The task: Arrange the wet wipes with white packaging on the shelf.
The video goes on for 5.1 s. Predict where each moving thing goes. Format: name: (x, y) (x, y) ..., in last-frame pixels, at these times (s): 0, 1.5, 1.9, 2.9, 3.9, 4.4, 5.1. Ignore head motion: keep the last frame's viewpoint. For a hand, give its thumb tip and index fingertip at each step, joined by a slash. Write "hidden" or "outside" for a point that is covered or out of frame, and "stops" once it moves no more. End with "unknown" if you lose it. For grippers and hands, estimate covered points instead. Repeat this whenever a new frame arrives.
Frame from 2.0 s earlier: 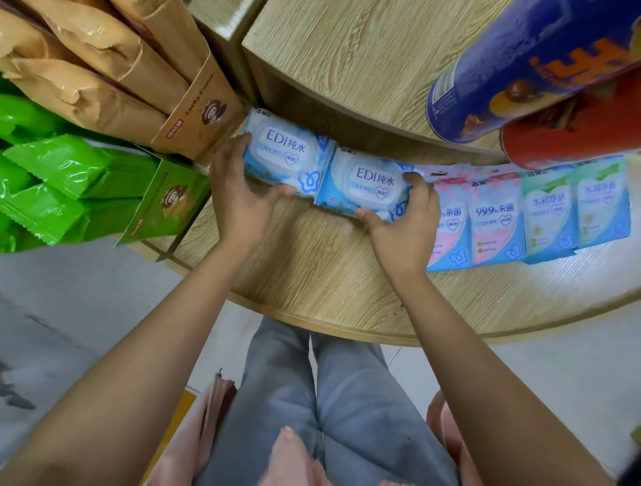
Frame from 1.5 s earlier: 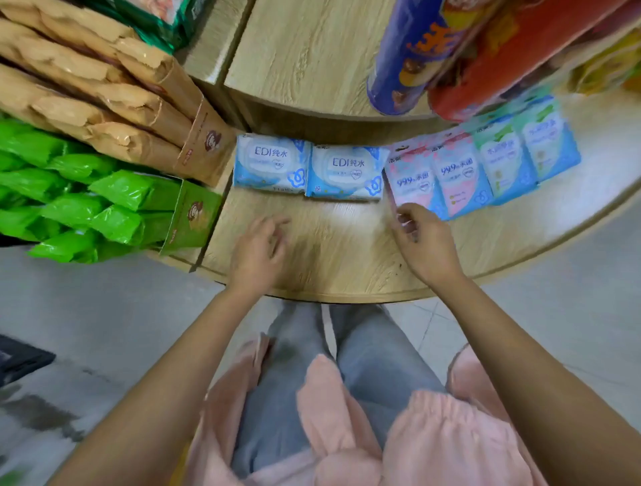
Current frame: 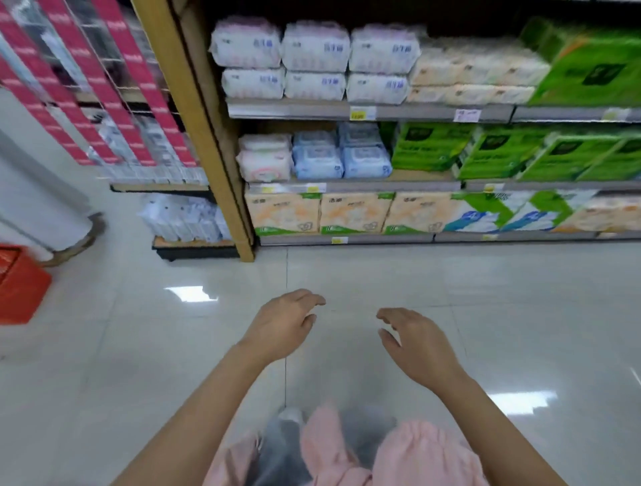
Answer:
left hand: (315, 309)/(326, 294) outside outside outside outside outside outside
right hand: (383, 331)/(378, 315) outside outside outside outside outside outside

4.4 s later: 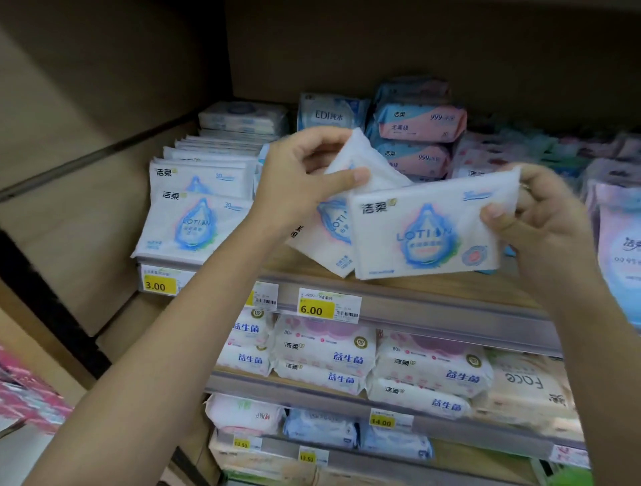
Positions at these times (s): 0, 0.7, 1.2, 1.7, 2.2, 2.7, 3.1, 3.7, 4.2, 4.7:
white Lotion wipes pack: (433, 226) (395, 243) (404, 248) (399, 248) (255, 215) (214, 223) (206, 214) (193, 218) (179, 221) (179, 221)
white Lotion wipes pack: (340, 200) (406, 195) (408, 203) (403, 206) (249, 170) (217, 170) (195, 170) (184, 177) stops
left hand: (364, 177)/(358, 142) (379, 245)/(360, 173) (358, 239)/(352, 198) (355, 255)/(341, 204) (206, 228)/(183, 180) (165, 223)/(159, 199) (162, 222)/(147, 193) (163, 236)/(139, 181) (208, 210)/(216, 181) (325, 179)/(283, 132)
right hand: (485, 206)/(496, 186) (439, 224)/(455, 213) (443, 243)/(451, 222) (430, 261)/(445, 235) (276, 230)/(293, 209) (233, 224)/(245, 217) (224, 223)/(237, 203) (213, 231)/(238, 201) (272, 212)/(282, 196) (400, 209)/(399, 198)

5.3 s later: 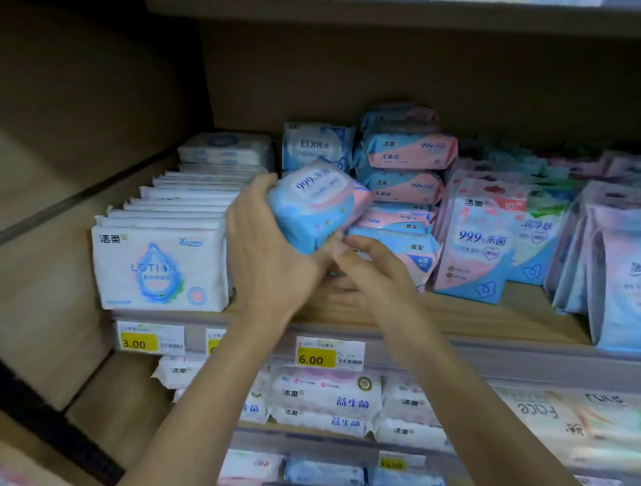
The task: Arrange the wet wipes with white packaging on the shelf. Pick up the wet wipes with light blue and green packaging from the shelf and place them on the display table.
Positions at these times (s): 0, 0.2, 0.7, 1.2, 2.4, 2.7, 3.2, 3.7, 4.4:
thick blue and pink wipes pack: (317, 204) (324, 236) (382, 297) (389, 292) stops
light blue and pink wipes pouch: (618, 276) (618, 276) (618, 276) (618, 276) (618, 276) (618, 276) (618, 276) (621, 282) (581, 272)
left hand: (339, 233)/(277, 185) (337, 268)/(281, 218) (370, 326)/(354, 262) (363, 306)/(350, 251) (408, 356)/(418, 343) (562, 461)/(569, 433) outside (639, 316)/(574, 238) (580, 316)/(570, 255)
right hand: (331, 248)/(332, 246) (336, 250)/(343, 252) (401, 328)/(417, 275) (413, 316)/(440, 271) (524, 348)/(503, 359) outside/(623, 447) outside outside (616, 310)/(630, 276)

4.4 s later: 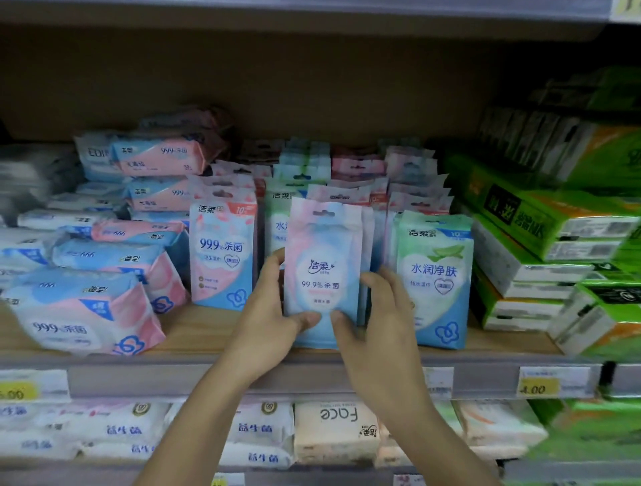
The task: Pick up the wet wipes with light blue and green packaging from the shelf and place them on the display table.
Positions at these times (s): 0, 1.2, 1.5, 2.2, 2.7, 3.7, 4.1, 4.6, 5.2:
light blue and pink wipes pouch: (322, 274) (220, 269) (214, 266) (250, 204) (185, 222) (310, 213) (314, 213) (308, 210) (304, 208)
light blue and pink wipes pouch: (367, 251) (328, 273) (331, 262) (283, 278) (230, 275) (333, 291) (333, 280) stops
green and blue wipes pouch: (433, 281) (433, 281) (433, 281) (433, 281) (433, 281) (433, 281) (433, 281) (431, 280) (466, 286)
left hand: (317, 319)/(301, 257) (225, 318)/(201, 257) (223, 313)/(191, 257) (296, 318)/(252, 267) (250, 305)/(200, 261) (348, 329)/(312, 260) (333, 326)/(306, 261) (332, 319)/(301, 250) (335, 300)/(299, 251)
right hand: (333, 312)/(350, 275) (345, 284)/(347, 259) (344, 276)/(347, 243) (302, 296)/(301, 256) (286, 319)/(296, 301) (335, 312)/(352, 259) (351, 292)/(358, 262) (413, 303)/(455, 291) (445, 310)/(499, 286)

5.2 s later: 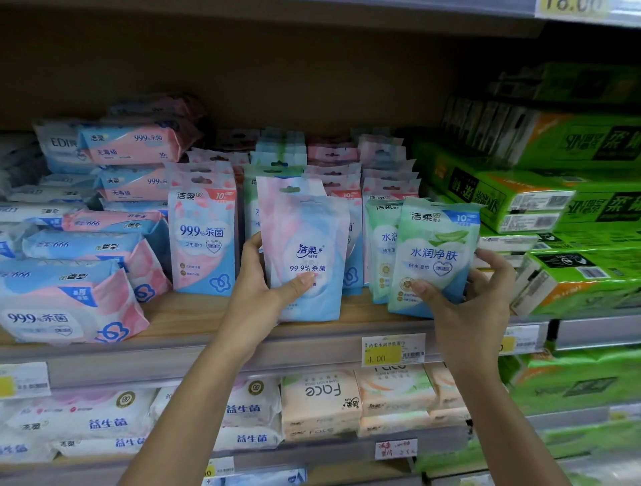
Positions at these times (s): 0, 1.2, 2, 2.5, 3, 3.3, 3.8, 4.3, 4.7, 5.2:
light blue and pink wipes pouch: (282, 192) (253, 198) (242, 194) (192, 236) (164, 290) outside hidden hidden hidden hidden
light blue and pink wipes pouch: (309, 259) (284, 264) (274, 263) (234, 315) (226, 350) outside hidden hidden hidden hidden
green and blue wipes pouch: (434, 259) (427, 264) (450, 243) (369, 281) (335, 293) (306, 359) hidden hidden hidden hidden
green and blue wipes pouch: (385, 248) (380, 251) (396, 225) (314, 275) (285, 293) (235, 367) hidden hidden hidden hidden
left hand: (315, 278)/(280, 234) (286, 281)/(268, 248) (275, 281)/(261, 245) (230, 338)/(212, 287) (232, 366)/(207, 334) outside/(109, 471) unknown
right hand: (416, 282)/(461, 257) (405, 291)/(425, 257) (425, 265)/(429, 238) (349, 307)/(340, 278) (325, 325)/(314, 279) (304, 399)/(274, 350) unknown

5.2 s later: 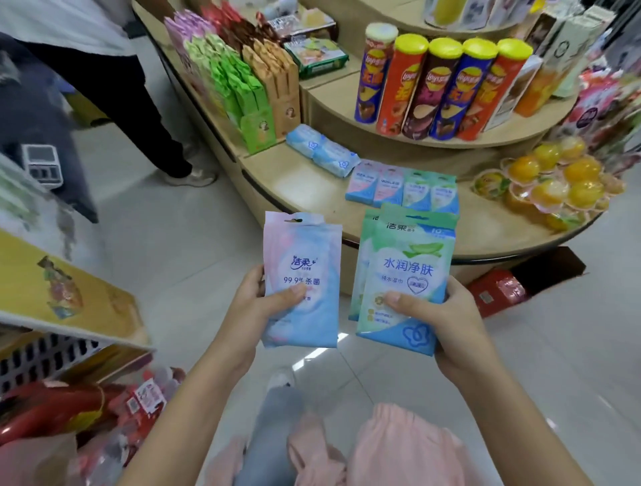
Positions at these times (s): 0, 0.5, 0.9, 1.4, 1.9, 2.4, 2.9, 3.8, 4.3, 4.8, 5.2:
light blue and pink wipes pouch: (288, 219) (302, 128) (337, 120) (329, 129) (371, 152) (379, 158) (386, 155) (389, 162) (389, 162) (359, 165) (325, 162)
light blue and pink wipes pouch: (302, 285) (305, 171) (338, 155) (328, 156) (374, 179) (385, 184) (391, 180) (395, 186) (395, 188) (365, 190) (324, 186)
green and blue wipes pouch: (407, 279) (373, 187) (397, 160) (388, 171) (443, 188) (423, 187) (428, 184) (445, 193) (446, 187) stops
green and blue wipes pouch: (365, 264) (347, 181) (374, 158) (369, 169) (422, 190) (405, 191) (409, 187) (418, 188) stops
left hand: (303, 286)/(293, 263) (304, 169)/(301, 164) (339, 150)/(332, 152) (331, 155)/(326, 155) (380, 179)/(368, 179) (390, 182)/(378, 183) (394, 180)/(384, 178) (400, 185)/(389, 187) (399, 186)/(387, 187) (357, 178)/(356, 183) (312, 173)/(316, 177)
right hand: (379, 306)/(390, 271) (353, 191)/(364, 187) (383, 160)/(389, 161) (375, 162)/(384, 175) (434, 187)/(440, 192) (420, 189)/(430, 187) (426, 184)/(433, 188) (447, 189)/(456, 189) (433, 178)/(436, 178) (368, 192)/(375, 191) (327, 188)/(334, 186)

